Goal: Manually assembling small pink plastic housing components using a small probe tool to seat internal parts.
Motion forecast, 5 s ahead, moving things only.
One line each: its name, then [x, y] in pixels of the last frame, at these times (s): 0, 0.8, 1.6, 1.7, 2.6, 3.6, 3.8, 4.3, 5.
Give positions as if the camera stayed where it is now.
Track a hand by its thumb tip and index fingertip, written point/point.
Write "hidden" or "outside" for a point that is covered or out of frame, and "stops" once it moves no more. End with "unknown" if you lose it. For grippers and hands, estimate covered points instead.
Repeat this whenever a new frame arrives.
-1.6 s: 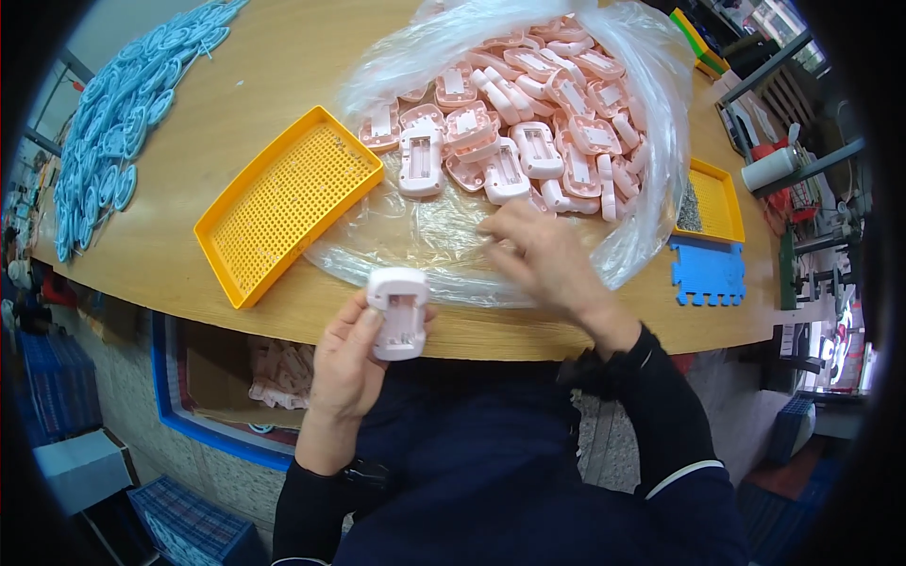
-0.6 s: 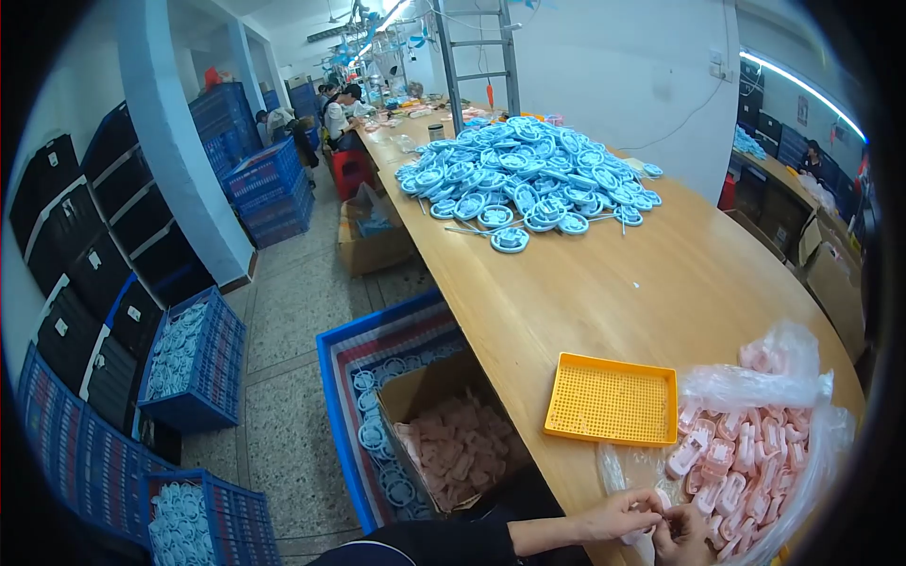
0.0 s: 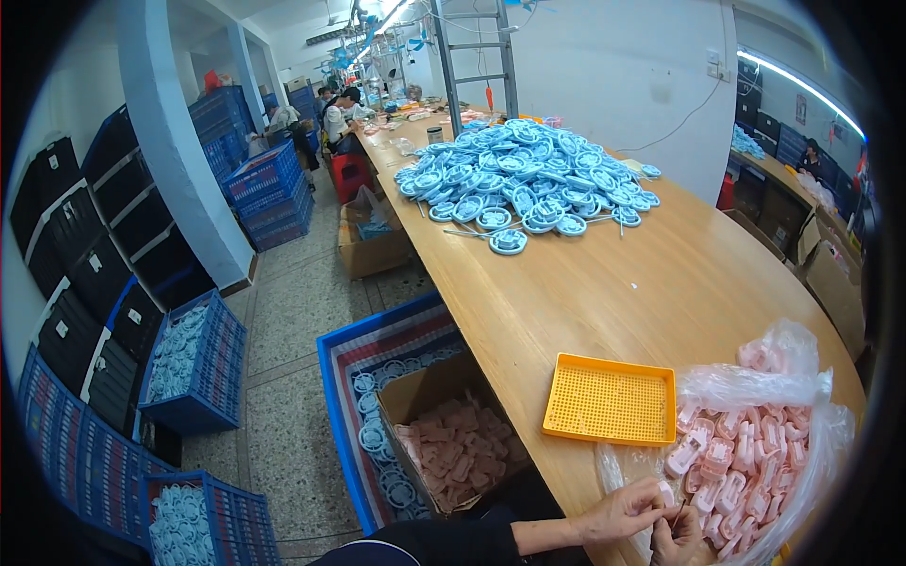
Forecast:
pink plastic battery housing: [662, 498] [663, 510] [637, 521] [639, 519] [639, 522] [636, 524] [636, 521] [623, 527] hidden
thin metal probe tool: hidden [681, 527] [673, 509] [668, 507] [654, 513] [652, 515] [650, 514] [637, 526] [675, 467]
left hand: [661, 514]/[658, 511] [657, 519]/[653, 518] [640, 509]/[654, 476] [641, 510]/[656, 482] [640, 514]/[654, 488] [633, 525]/[653, 491] [630, 518]/[642, 499] [618, 526]/[635, 518] [505, 495]/[520, 480]
right hand: [658, 522]/[661, 516] [664, 523]/[668, 522] [666, 518]/[669, 515] [664, 516]/[669, 514] [655, 523]/[663, 521] [650, 523]/[663, 505] [651, 524]/[665, 506] [637, 530]/[650, 514] [673, 476]/[685, 467]

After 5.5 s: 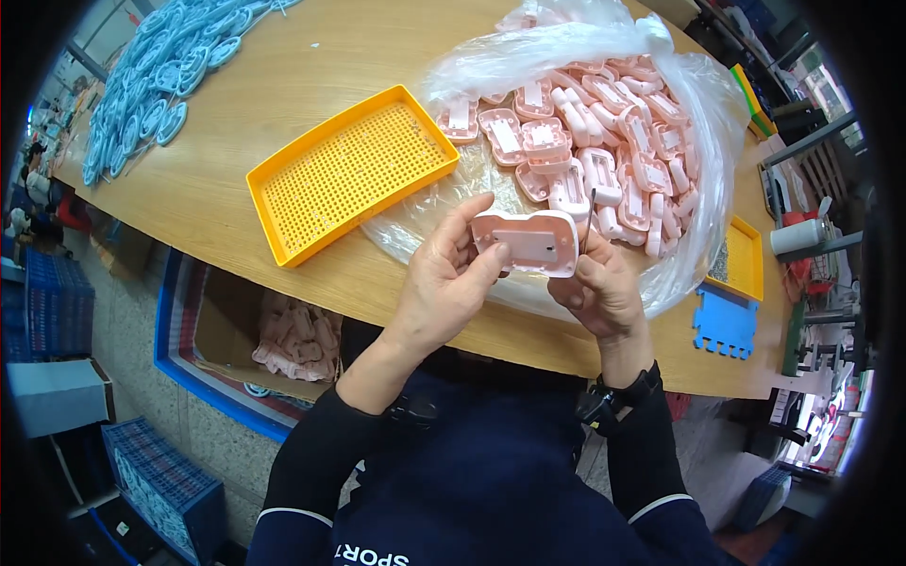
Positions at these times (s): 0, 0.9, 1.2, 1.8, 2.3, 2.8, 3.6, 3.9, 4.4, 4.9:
pink plastic battery housing: [525, 243] [539, 253] [548, 251] [567, 225] [557, 219] [556, 222] [553, 227] stops
thin metal probe tool: [587, 226] [595, 245] [605, 241] [617, 222] [608, 216] [605, 219] stops
left hand: [504, 249]/[490, 197] [510, 259]/[496, 204] [509, 255]/[501, 203] [530, 217]/[539, 192] [522, 212]/[531, 192] [517, 216]/[530, 197] [518, 228]/[526, 207] [513, 224]/[525, 210] [511, 224]/[524, 210] [513, 216]/[518, 200]
right hand: [581, 257]/[556, 238] [560, 264]/[556, 253] [569, 259]/[566, 248] [584, 240]/[582, 228] [577, 234]/[573, 224] [576, 236]/[571, 227] [576, 241]/[569, 228] [574, 242]/[569, 230] [571, 243]/[566, 231] [566, 246]/[566, 236]

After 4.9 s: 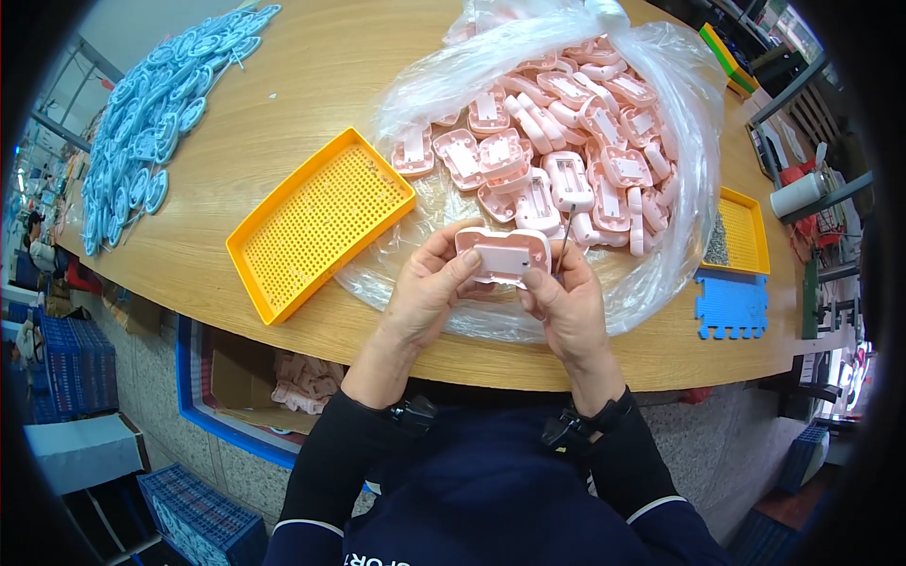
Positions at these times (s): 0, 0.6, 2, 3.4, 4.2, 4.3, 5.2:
pink plastic battery housing: [503, 258] [451, 266] [459, 272] [452, 289] [443, 295] stops
thin metal probe tool: [565, 239] [488, 261] [498, 257] [480, 280] [491, 291] [493, 288] [480, 285]
left hand: [472, 247]/[480, 226] [415, 234]/[460, 223] [466, 243]/[470, 222] [444, 263]/[452, 224] [432, 264]/[448, 229] [435, 266]/[447, 228] [430, 264]/[452, 237]
right hand: [529, 270]/[531, 256] [485, 303]/[482, 265] [507, 277]/[489, 238] [497, 296]/[470, 257] [509, 296]/[471, 277] stops

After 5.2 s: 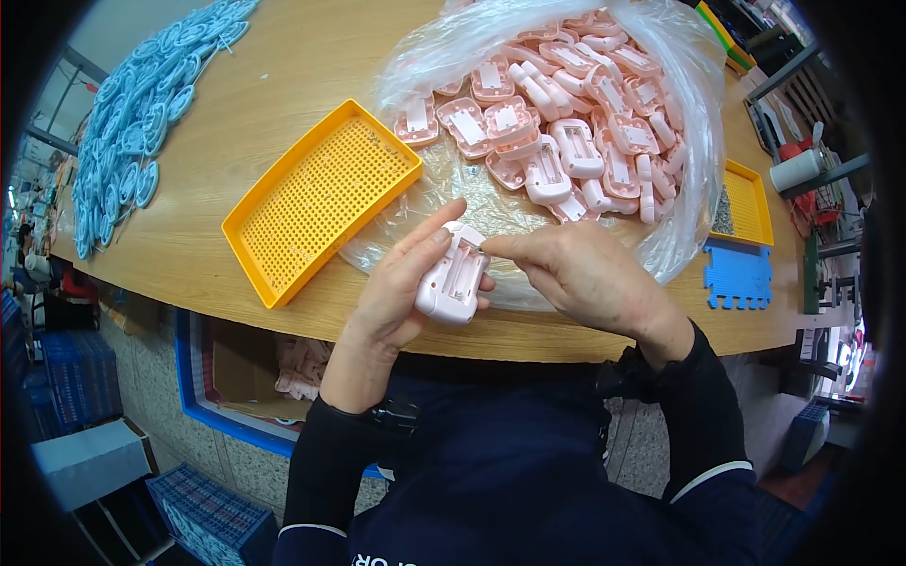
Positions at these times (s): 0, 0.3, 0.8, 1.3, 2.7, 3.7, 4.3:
pink plastic battery housing: [453, 272] [460, 276] [459, 276] [452, 278] [445, 264] [405, 245] [412, 271]
thin metal probe tool: [495, 253] [492, 259] [500, 241] [504, 238] [503, 236] [507, 229] [497, 209]
left hand: [443, 232]/[462, 205] [450, 236]/[469, 212] [440, 239]/[461, 209] [431, 241]/[449, 209] [444, 249]/[433, 201] [372, 205]/[405, 183] [379, 245]/[404, 216]
right hand: [529, 263]/[492, 243] [531, 272]/[499, 255] [499, 258]/[493, 237] [500, 247]/[490, 233] [529, 251]/[500, 220] [530, 241]/[518, 222] [495, 226]/[492, 219]

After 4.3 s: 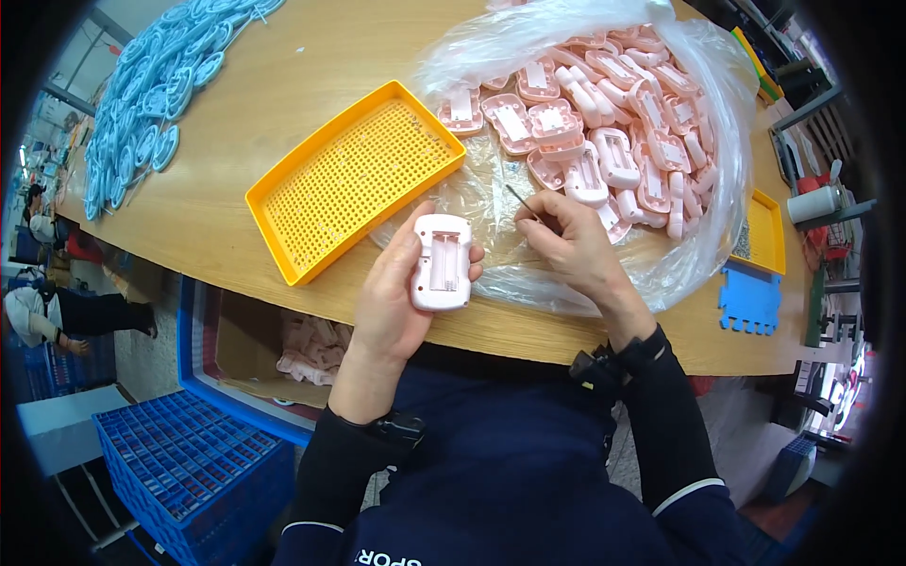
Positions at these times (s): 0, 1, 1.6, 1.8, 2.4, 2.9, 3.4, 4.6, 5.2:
pink plastic battery housing: [442, 262] [478, 245] [490, 295] [492, 295] [495, 299] [495, 299] [495, 304] [496, 300] [422, 282]
thin metal probe tool: [529, 208] hidden [525, 252] [523, 255] [508, 260] [517, 258] [519, 264] [511, 261] [500, 163]
left hand: [411, 232]/[437, 206] [493, 264]/[490, 260] [468, 284]/[455, 224] [472, 286]/[455, 224] [485, 289]/[462, 223] [486, 286]/[461, 221] [489, 296]/[465, 211] [496, 305]/[508, 275] [405, 278]/[406, 226]
right hand: [526, 224]/[523, 217] [523, 248]/[527, 246] [524, 268]/[524, 259] [527, 272]/[527, 260] [520, 276]/[529, 266] [520, 274]/[530, 263] [519, 275]/[509, 246] [519, 283]/[513, 254] [524, 173]/[520, 169]

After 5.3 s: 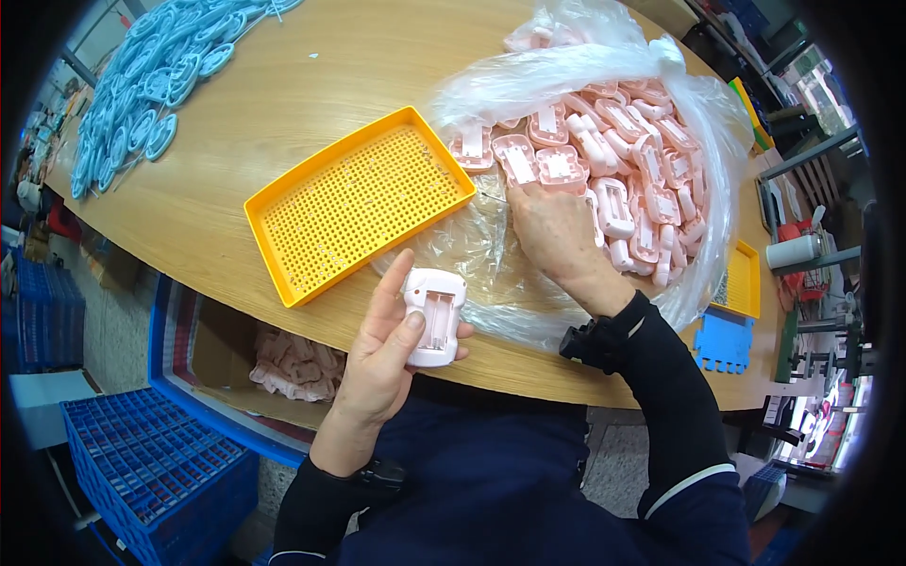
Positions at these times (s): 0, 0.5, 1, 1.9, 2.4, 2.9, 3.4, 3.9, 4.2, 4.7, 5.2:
pink plastic battery housing: [432, 317] [493, 299] [507, 313] [515, 317] [510, 317] [510, 318] [509, 317] [512, 319] [511, 323] [507, 329] [501, 323]
thin metal probe tool: [503, 201] [548, 272] [529, 302] [544, 282] [537, 282] [524, 292] [530, 285] [529, 295] [525, 285] [522, 289] [515, 294]
left hand: [420, 313]/[407, 253] [487, 291]/[482, 242] [520, 313]/[525, 309] [512, 316]/[495, 246] [504, 314]/[473, 246] [506, 315]/[469, 248] [505, 314]/[467, 249] [507, 318]/[472, 250] [508, 322]/[480, 251] [502, 339]/[503, 252] [506, 328]/[507, 305]
right hand: [528, 212]/[525, 210] [535, 292]/[534, 284] [539, 315]/[544, 305] [543, 296]/[547, 290] [538, 298]/[544, 291] [534, 299]/[541, 292] [533, 295]/[538, 288] [537, 298]/[542, 296] [535, 298]/[544, 293] [525, 308]/[531, 289] [525, 316]/[530, 284]

